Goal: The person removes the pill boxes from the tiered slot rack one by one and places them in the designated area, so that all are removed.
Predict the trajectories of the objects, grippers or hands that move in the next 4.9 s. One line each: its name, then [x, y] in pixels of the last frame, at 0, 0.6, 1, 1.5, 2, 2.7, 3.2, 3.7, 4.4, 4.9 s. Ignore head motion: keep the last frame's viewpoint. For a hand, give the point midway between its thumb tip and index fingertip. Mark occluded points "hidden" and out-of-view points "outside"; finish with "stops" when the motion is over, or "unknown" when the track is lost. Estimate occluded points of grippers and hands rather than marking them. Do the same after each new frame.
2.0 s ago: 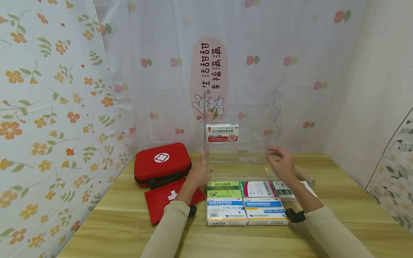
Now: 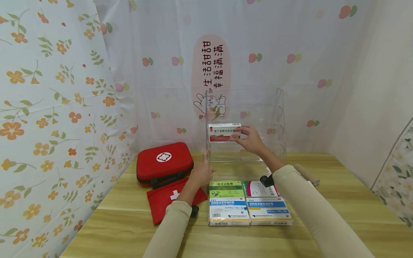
white and red pill box: [225, 133] [225, 130] [226, 127] [236, 129] [246, 137] [257, 153] [268, 166] [287, 180] [317, 197] [320, 205]
right hand: [236, 136] [237, 133] [237, 129] [248, 131] [260, 138] [273, 153] [286, 166] [308, 178] [338, 195] [340, 201]

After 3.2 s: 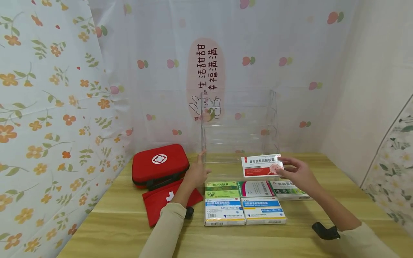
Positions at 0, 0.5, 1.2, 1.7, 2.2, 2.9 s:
white and red pill box: [262, 166] [281, 179] [309, 196] [313, 203] [308, 206] [306, 208]
right hand: [279, 165] [301, 177] [329, 193] [331, 199] [324, 204] [324, 206]

